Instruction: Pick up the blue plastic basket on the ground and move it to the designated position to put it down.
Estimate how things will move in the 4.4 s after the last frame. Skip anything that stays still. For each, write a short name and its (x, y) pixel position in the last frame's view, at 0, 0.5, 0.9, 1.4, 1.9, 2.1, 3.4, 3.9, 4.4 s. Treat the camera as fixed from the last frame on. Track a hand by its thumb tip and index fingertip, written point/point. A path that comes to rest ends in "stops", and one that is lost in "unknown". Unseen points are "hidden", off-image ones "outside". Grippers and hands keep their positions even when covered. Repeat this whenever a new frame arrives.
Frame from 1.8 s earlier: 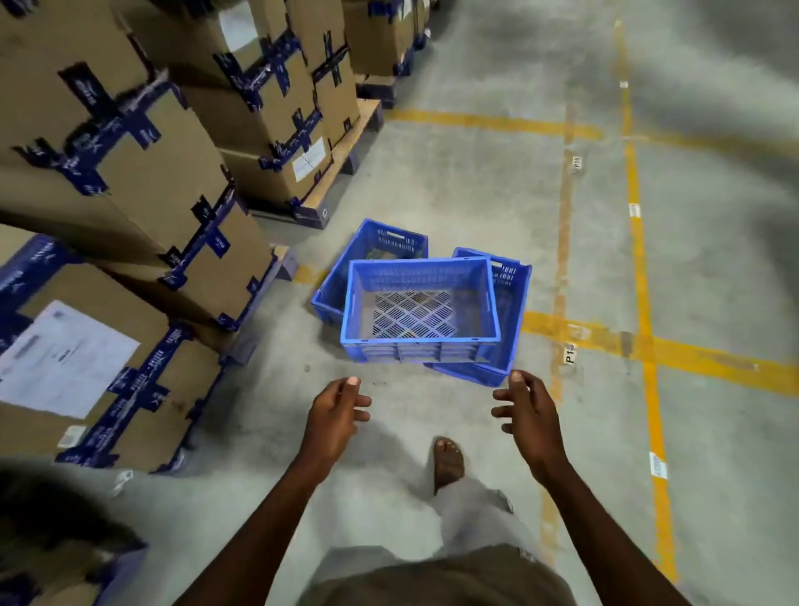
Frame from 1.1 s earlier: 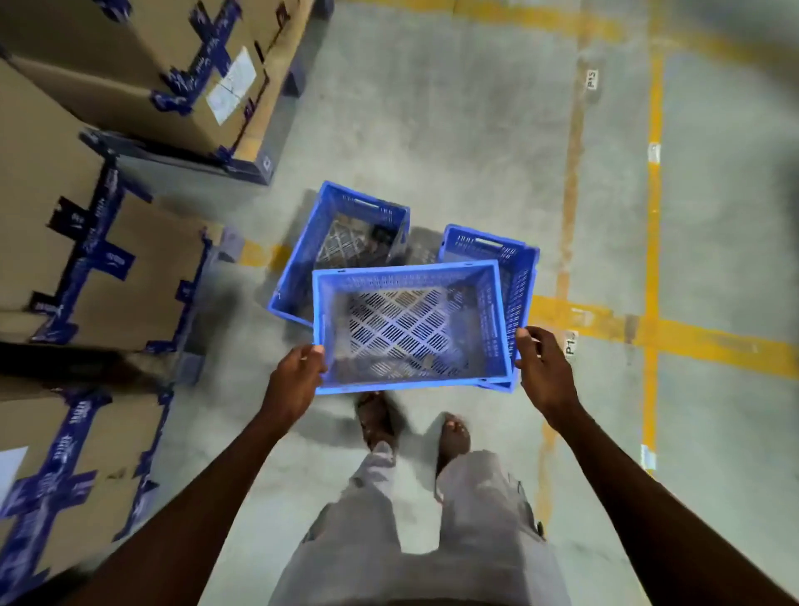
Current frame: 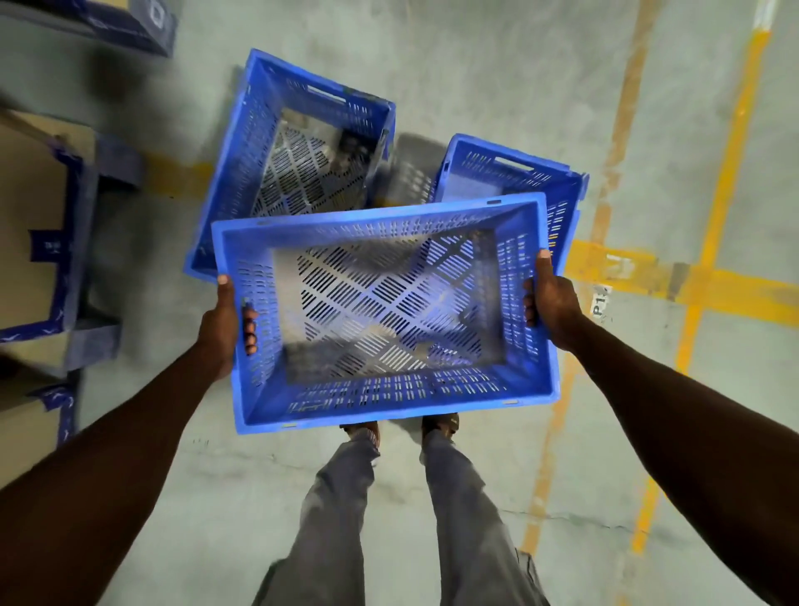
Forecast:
blue basket with lattice bottom: (387, 314) (318, 425) outside outside outside outside outside outside outside
left hand: (223, 272)/(250, 316) outside unknown
right hand: (543, 250)/(527, 290) outside/(728, 334) unknown

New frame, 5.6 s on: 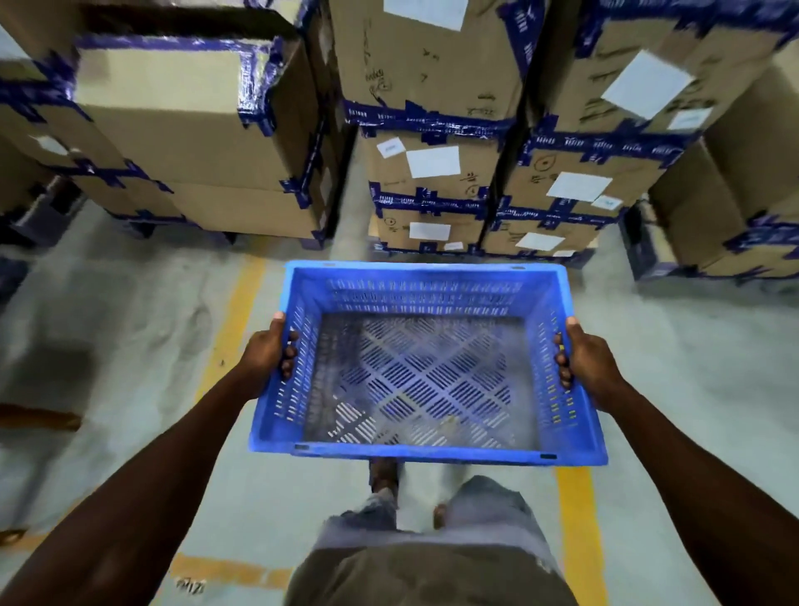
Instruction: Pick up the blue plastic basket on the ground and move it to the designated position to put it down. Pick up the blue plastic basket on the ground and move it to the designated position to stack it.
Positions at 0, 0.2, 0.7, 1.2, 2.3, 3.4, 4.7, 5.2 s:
blue basket with lattice bottom: (427, 366) (426, 337) (427, 312) (434, 311) (401, 312) stops
left hand: (282, 310)/(297, 337) (294, 271)/(306, 297) (314, 243)/(323, 270) (317, 247)/(327, 273) (540, 368)/(524, 350) outside outside outside
right hand: (571, 316)/(555, 343) (555, 285)/(540, 309) (544, 263)/(529, 286) (550, 262)/(535, 287) (640, 399)/(671, 407) outside unknown

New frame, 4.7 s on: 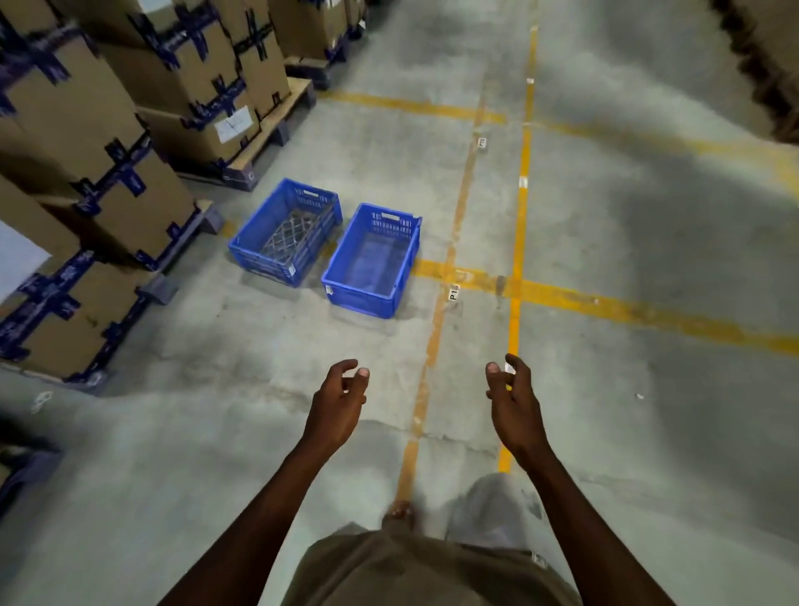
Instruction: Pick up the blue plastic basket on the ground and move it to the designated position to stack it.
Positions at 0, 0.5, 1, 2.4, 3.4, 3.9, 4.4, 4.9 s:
blue basket with solid bottom: (372, 260) (372, 260) (372, 260) (377, 250) (412, 269) (380, 498) outside hidden
left hand: (363, 370)/(361, 367) (409, 214)/(405, 221) (389, 163)/(388, 172) (337, 273)/(354, 277) (465, 349)/(475, 336) outside outside unknown
right hand: (492, 363)/(498, 356) (512, 181)/(517, 186) (460, 105)/(461, 118) (377, 194)/(387, 202) (331, 182)/(351, 187) (208, 426)/(245, 413) outside unknown

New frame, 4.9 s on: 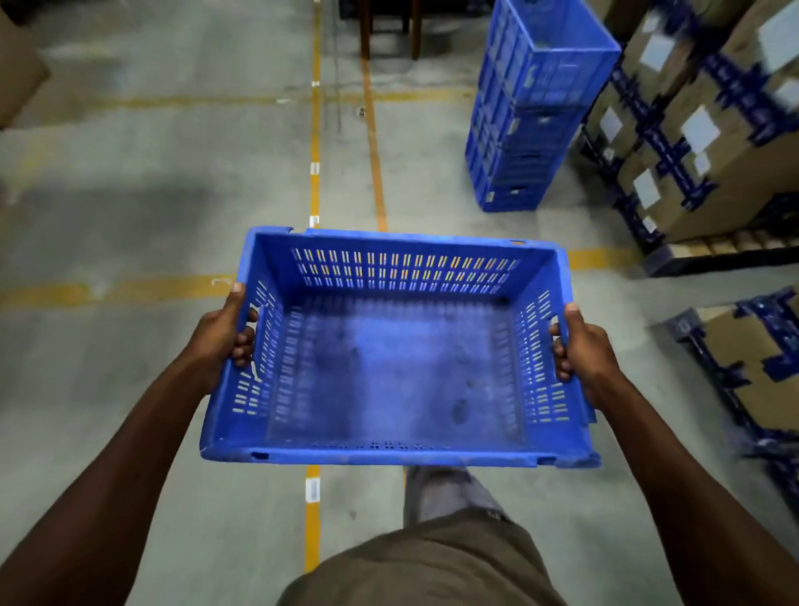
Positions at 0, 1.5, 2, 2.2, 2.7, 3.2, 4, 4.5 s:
blue basket with solid bottom: (402, 350) outside outside outside outside outside (569, 184) (569, 184)
left hand: (243, 282)/(254, 320) outside outside outside outside outside outside (489, 37)/(496, 48)
right hand: (571, 303)/(551, 334) outside outside outside outside outside outside (429, 48)/(424, 91)

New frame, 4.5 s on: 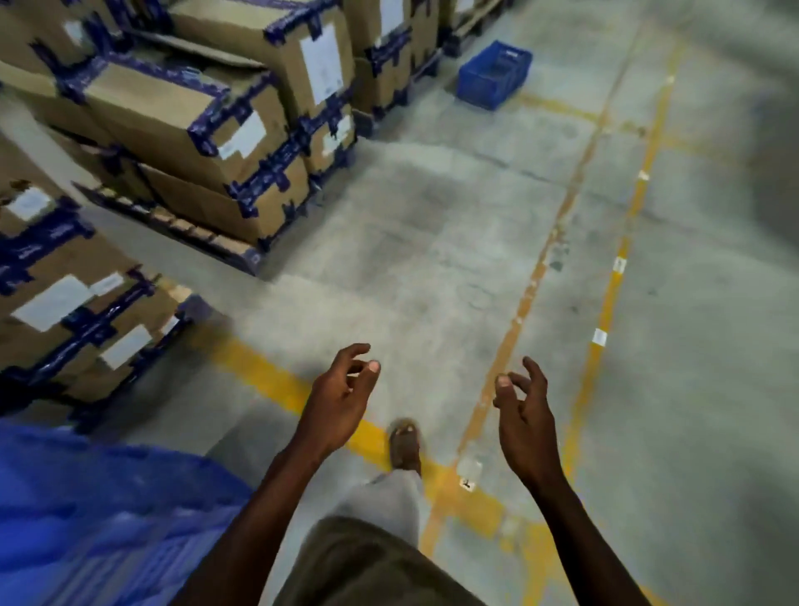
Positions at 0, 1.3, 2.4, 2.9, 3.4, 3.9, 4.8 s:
dirty blue basket with lattice bottom: (493, 75) (493, 75) (493, 75) (493, 75) (493, 75) (495, 74) outside
left hand: (376, 364)/(375, 347) (621, 19)/(610, 26) outside outside unknown
right hand: (506, 379)/(521, 356) (682, 25)/(682, 32) outside outside (510, 30)/(515, 36) (505, 42)/(510, 47) outside

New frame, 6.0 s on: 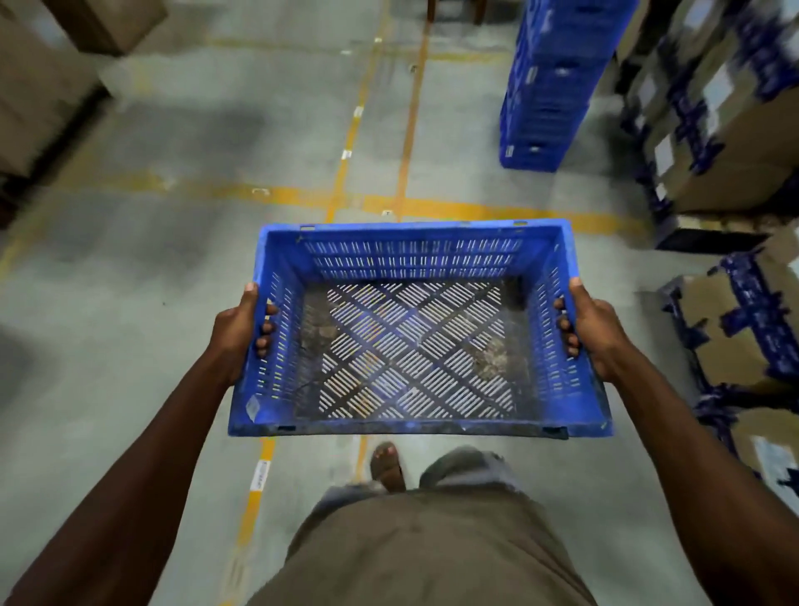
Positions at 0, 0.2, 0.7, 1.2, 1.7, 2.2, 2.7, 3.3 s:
dirty blue basket with lattice bottom: (418, 332) (410, 229) (412, 71) outside outside outside outside outside
left hand: (254, 285)/(275, 313) (275, 164)/(292, 195) (314, 6)/(325, 36) outside outside outside outside outside
right hand: (571, 279)/(554, 307) (546, 177)/(530, 205) (509, 12)/(498, 35) outside outside outside outside outside

